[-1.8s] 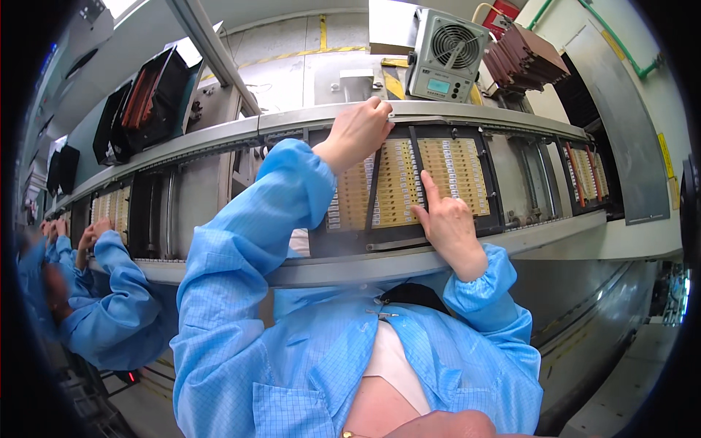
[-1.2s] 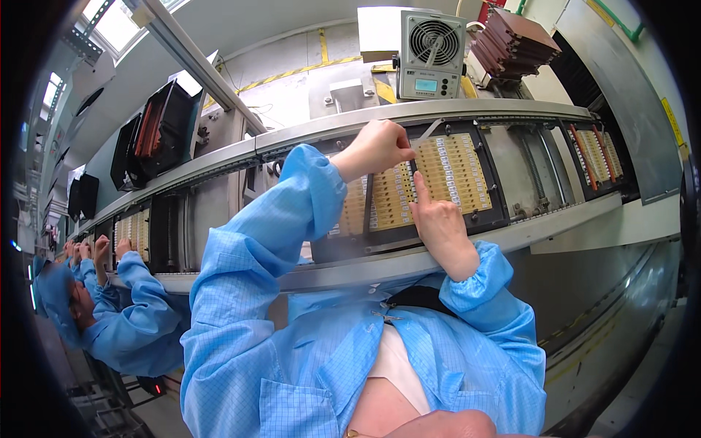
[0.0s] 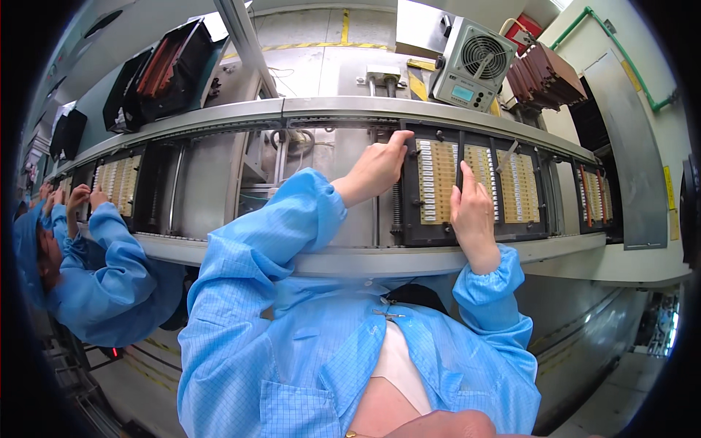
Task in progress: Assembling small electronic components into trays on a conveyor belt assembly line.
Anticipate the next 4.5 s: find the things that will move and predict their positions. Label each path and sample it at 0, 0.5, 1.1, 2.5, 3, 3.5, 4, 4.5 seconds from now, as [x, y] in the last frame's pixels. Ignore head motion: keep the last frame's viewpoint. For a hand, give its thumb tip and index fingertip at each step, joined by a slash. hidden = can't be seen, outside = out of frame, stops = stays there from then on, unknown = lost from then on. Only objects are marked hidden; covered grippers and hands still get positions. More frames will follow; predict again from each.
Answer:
black tray with tan circuit boards: [480, 184] [488, 185] [537, 210] stops
thin black strip: [459, 175] [439, 173] [458, 186] hidden hidden hidden hidden hidden
left hand: [403, 149]/[409, 130] [421, 154]/[426, 148] [449, 152]/[457, 149] [442, 181]/[443, 174] [226, 155]/[219, 145] [178, 183]/[171, 180] [177, 176]/[173, 173] [188, 173]/[182, 170]
right hand: [452, 187]/[463, 161] [442, 193]/[442, 167] [431, 216]/[442, 188] [441, 214]/[450, 195] [434, 204]/[438, 185] [439, 191]/[443, 184] [484, 184]/[493, 183] [425, 167]/[431, 161]

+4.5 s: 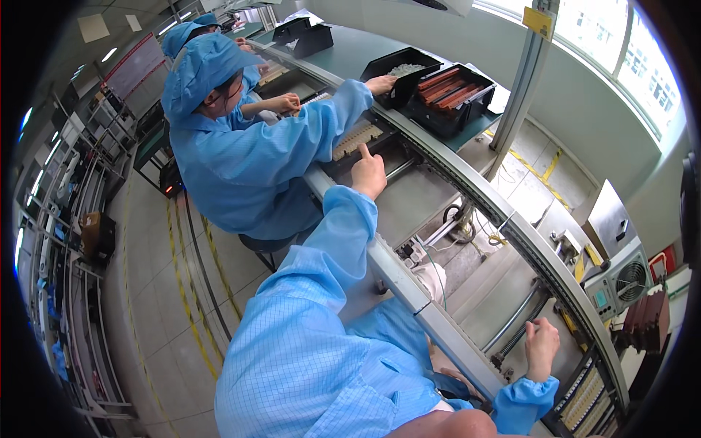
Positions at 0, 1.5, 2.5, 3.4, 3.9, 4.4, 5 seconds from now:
black tray with tan circuit boards: [356, 140] [500, 294] [510, 341] [517, 361] [520, 341] [524, 347] [522, 326]
handful of small white components: hidden hidden hidden hidden [400, 81] [466, 72] [504, 218]
left hand: [377, 171]/[374, 163] [504, 361]/[522, 356] [411, 100]/[410, 99] [429, 90]/[431, 83] [426, 75]/[429, 73] [464, 59]/[465, 66] [515, 310]/[511, 299]
right hand: [530, 327]/[537, 326] [561, 324]/[564, 318] [583, 371]/[588, 365] [579, 393]/[581, 389] [576, 392]/[579, 384] [584, 372]/[586, 368] [555, 358]/[557, 352]

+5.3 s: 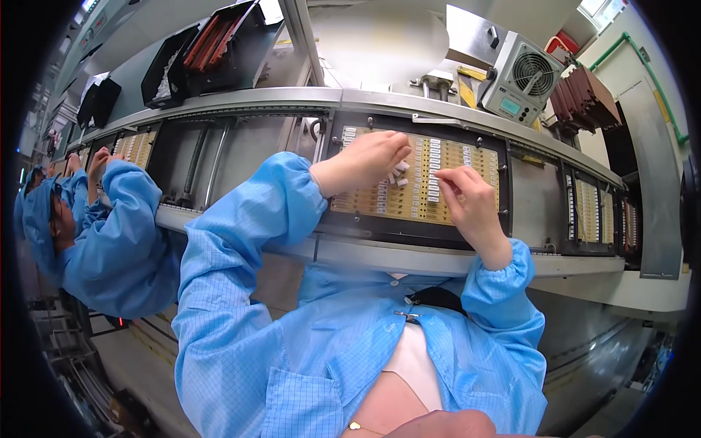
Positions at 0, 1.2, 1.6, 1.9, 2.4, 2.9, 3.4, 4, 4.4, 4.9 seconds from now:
handful of small white components: [399, 173] [433, 183] stops
left hand: [410, 155]/[403, 150] [409, 163]/[409, 155] [410, 169]/[411, 160] [409, 168]/[404, 157] [411, 160]/[409, 156] [272, 104]/[273, 97] [347, 115]/[355, 105] [402, 160]/[405, 149] [385, 175]/[387, 163] [372, 209]/[371, 202]
right hand: [444, 180]/[442, 173] [432, 168]/[432, 154] [439, 176]/[434, 166] [442, 181]/[438, 168] [446, 169]/[444, 160] [484, 192]/[483, 172] [499, 224]/[495, 219] [479, 226]/[481, 223] [479, 251]/[476, 244] [450, 202]/[446, 194]

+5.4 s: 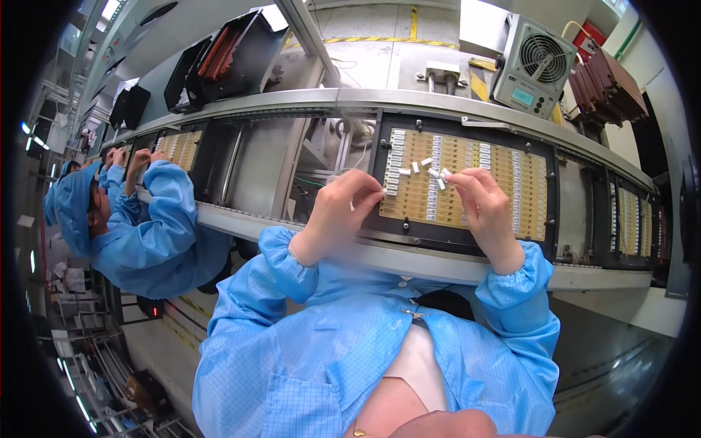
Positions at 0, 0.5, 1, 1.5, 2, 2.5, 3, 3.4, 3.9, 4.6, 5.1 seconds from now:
left hand: [380, 195]/[382, 188] [384, 201]/[386, 195] [386, 207]/[387, 201] [396, 205]/[393, 205] [398, 206]/[397, 209] [401, 205]/[399, 207] [407, 221]/[409, 219] [414, 201]/[409, 199] [370, 182]/[364, 173] [414, 171]/[415, 162] [373, 171]/[374, 165]
right hand: [461, 189]/[452, 176] [492, 197]/[490, 183] [490, 197]/[488, 186] [488, 198]/[486, 188] [489, 200]/[487, 190] [489, 200]/[487, 191] [488, 199]/[486, 188] [516, 207]/[517, 197] [543, 213]/[545, 205] [486, 226]/[484, 221] [466, 228]/[467, 223]

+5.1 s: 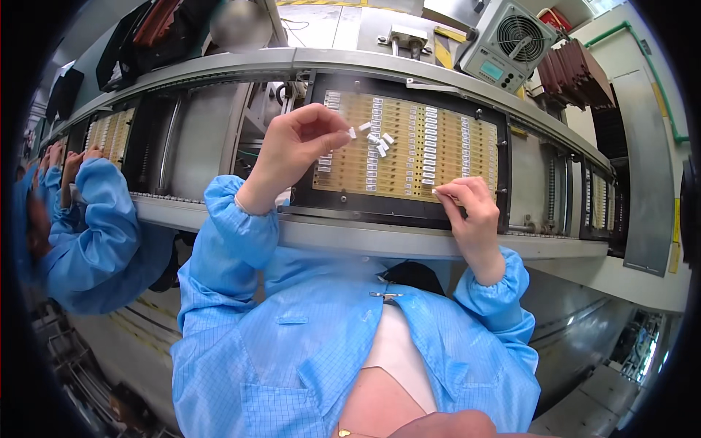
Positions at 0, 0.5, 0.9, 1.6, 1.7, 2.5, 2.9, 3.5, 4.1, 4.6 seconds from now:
left hand: [345, 137]/[345, 129] [335, 135]/[336, 126] [322, 178]/[325, 170] [322, 186]/[322, 181] [321, 186]/[320, 182] [320, 190]/[328, 180] [348, 141]/[344, 133] [324, 159]/[326, 150] [322, 185]/[323, 182] [307, 194]/[321, 183]
right hand: [442, 192]/[444, 187] [436, 193]/[434, 185] [419, 158]/[411, 142] [433, 158]/[433, 151] [436, 170]/[437, 164] [443, 189]/[446, 183] [441, 197]/[444, 190] [441, 203]/[432, 193] [429, 188]/[420, 176] [374, 138]/[373, 114]

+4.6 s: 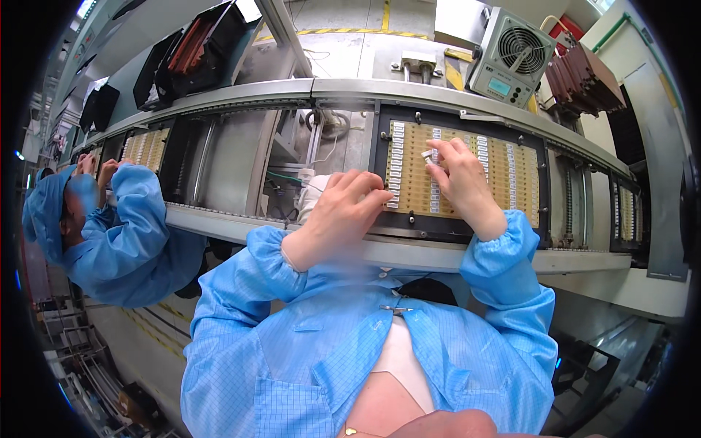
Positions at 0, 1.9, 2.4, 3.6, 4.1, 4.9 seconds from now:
black tray with tan circuit boards: [462, 172] [462, 172] [462, 172] [486, 178] [441, 168] [421, 172]
handful of small white components: [430, 157] [412, 173] hidden hidden hidden hidden
left hand: [376, 208]/[389, 197] [382, 125]/[401, 148] [376, 132]/[395, 153] [163, 36]/[157, 40] [197, 50]/[191, 52] [183, 50]/[182, 55]
right hand: [433, 163]/[432, 141] [413, 163]/[416, 154] [411, 182]/[414, 174] [545, 186]/[553, 195] [509, 179]/[522, 182] [502, 182]/[517, 183]

